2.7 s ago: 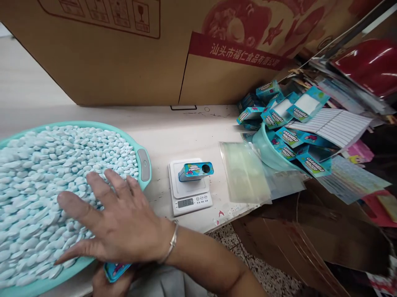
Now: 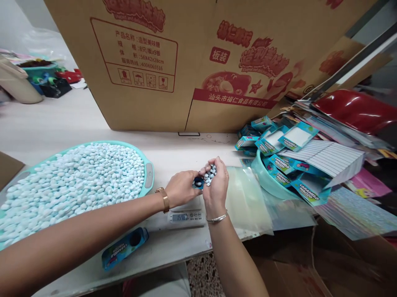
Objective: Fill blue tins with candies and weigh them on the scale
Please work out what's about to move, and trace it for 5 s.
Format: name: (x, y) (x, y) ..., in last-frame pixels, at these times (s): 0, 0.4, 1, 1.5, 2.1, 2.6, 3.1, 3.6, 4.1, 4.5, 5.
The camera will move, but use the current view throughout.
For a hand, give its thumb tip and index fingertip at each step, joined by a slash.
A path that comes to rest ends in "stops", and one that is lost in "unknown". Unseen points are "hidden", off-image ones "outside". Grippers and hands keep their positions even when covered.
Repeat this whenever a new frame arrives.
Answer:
handful of pale blue candies: (210, 174) (214, 170) (239, 219) (237, 208) (233, 189) (220, 171) (218, 172) (215, 173) (216, 170) (223, 171) (233, 184)
left hand: (201, 189)/(204, 178) (199, 190)/(202, 182) (174, 186)/(174, 169) (190, 179)/(192, 177) (191, 180)/(188, 184) (197, 175)/(195, 177) (181, 172)/(181, 173) (180, 177)/(181, 176) (182, 179)/(183, 177) (186, 180)/(185, 179) (196, 180)/(193, 181)
right hand: (219, 158)/(212, 164) (219, 157)/(212, 164) (242, 208)/(242, 214) (240, 198)/(240, 203) (240, 176)/(236, 181) (231, 157)/(222, 164) (227, 157)/(219, 164) (224, 159)/(215, 166) (225, 157)/(216, 165) (231, 158)/(222, 166) (242, 172)/(235, 178)

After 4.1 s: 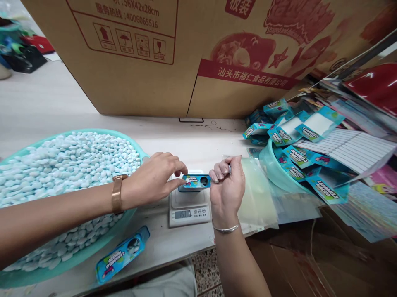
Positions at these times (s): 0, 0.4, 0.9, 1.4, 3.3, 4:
blue candy tin: (195, 182) (195, 182) (195, 182) (195, 182) (173, 119) (172, 119)
handful of pale blue candies: (228, 170) (238, 172) (249, 185) (249, 191) (250, 209) (239, 245)
left hand: (186, 179)/(186, 176) (191, 180)/(189, 178) (203, 180)/(199, 180) (194, 167)/(191, 164) (180, 116)/(177, 104) (116, 273)/(134, 243)
right hand: (241, 154)/(228, 163) (250, 156)/(237, 164) (261, 172)/(251, 179) (261, 178)/(252, 183) (256, 198)/(249, 203) (244, 226)/(240, 234)

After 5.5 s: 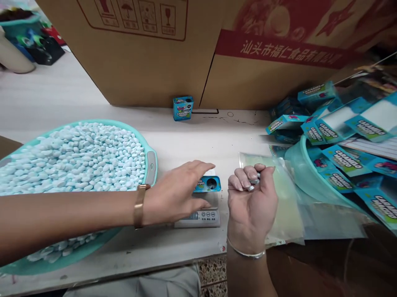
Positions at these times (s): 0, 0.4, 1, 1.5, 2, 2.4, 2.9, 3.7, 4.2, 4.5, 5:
blue candy tin: (206, 184) (211, 184) (210, 184) (192, 187) (192, 187) (192, 187) (192, 187) (204, 185) (207, 184) (207, 183) (202, 184)
handful of pale blue candies: (254, 182) (232, 181) hidden hidden hidden hidden hidden hidden hidden hidden hidden
handful of pale blue candies: hidden hidden hidden hidden hidden (46, 182) (52, 167) (241, 172) (231, 173) (233, 171) (262, 178)
left hand: (208, 202)/(215, 168) (217, 192)/(218, 181) (213, 193)/(218, 181) (101, 165)/(111, 127) outside (10, 248)/outside (48, 239)/outside (205, 203)/(210, 167) (210, 195)/(220, 180) (208, 194)/(216, 182) (195, 194)/(201, 157)
right hand: (274, 163)/(260, 169) (254, 160)/(241, 165) (239, 164)/(230, 168) (217, 189)/(204, 185) (31, 212)/(49, 187) (7, 156)/(44, 155) (51, 142)/(39, 150) (263, 152)/(249, 155) (253, 152)/(239, 156) (249, 152)/(236, 156) (279, 166)/(266, 171)

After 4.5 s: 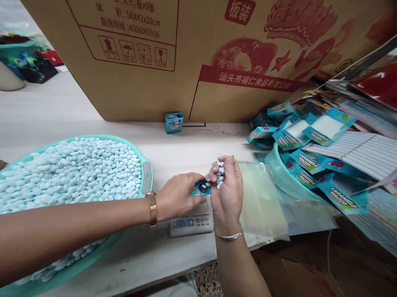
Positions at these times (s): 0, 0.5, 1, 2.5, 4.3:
blue candy tin: (200, 188) (195, 190) (195, 190) (195, 190) (183, 121)
handful of pale blue candies: (220, 174) (244, 179) (243, 185) (229, 170) hidden
left hand: (201, 197)/(208, 186) (190, 196)/(194, 164) (192, 186)/(192, 186) (186, 180)/(189, 178) (182, 128)/(190, 125)
right hand: (230, 158)/(221, 162) (255, 168)/(247, 173) (253, 176)/(246, 179) (240, 158)/(230, 163) unknown

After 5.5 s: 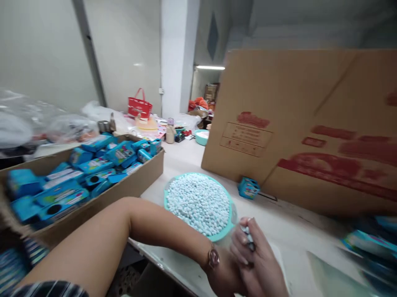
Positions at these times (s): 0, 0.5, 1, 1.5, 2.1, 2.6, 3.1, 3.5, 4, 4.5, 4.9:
blue candy tin: hidden hidden (109, 143) (107, 178) (250, 280) outside outside outside outside outside (189, 202)
blue candy tin: hidden hidden (149, 146) (155, 140) (258, 248) outside outside outside outside (285, 291) (192, 186)
left hand: outside (129, 149)/(129, 138) (111, 147)/(111, 140) (100, 183)/(111, 165) (254, 291)/(257, 262) outside outside outside outside outside/(264, 251) (192, 207)/(188, 178)
right hand: (247, 218)/(239, 224) (201, 199)/(201, 195) (164, 150)/(161, 142) (158, 144)/(162, 139) (276, 275)/(269, 253) outside outside outside outside outside/(298, 290) (224, 197)/(218, 182)

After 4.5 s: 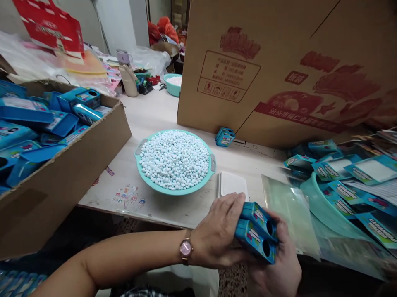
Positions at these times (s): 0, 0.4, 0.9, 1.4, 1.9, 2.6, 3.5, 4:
blue candy tin: (256, 241) (163, 169) (157, 138) (170, 141) (166, 134) (170, 131) (171, 130) (159, 134)
blue candy tin: (261, 219) (163, 147) (160, 129) (172, 130) (166, 121) (172, 120) (174, 121) (162, 121)
handful of pale blue candies: hidden hidden hidden (179, 139) (175, 126) (178, 125) (179, 124) hidden
left hand: (260, 267)/(247, 197) (168, 174)/(156, 139) (153, 144)/(163, 130) (168, 147)/(175, 128) (167, 141)/(167, 121) (173, 140)/(172, 122) (174, 138)/(173, 120) (164, 142)/(162, 125)
right hand: (279, 223)/(267, 213) (207, 155)/(198, 137) (173, 129)/(169, 130) (181, 123)/(178, 126) (179, 109)/(179, 111) (181, 108)/(180, 110) (181, 102)/(177, 108) (196, 107)/(183, 115)

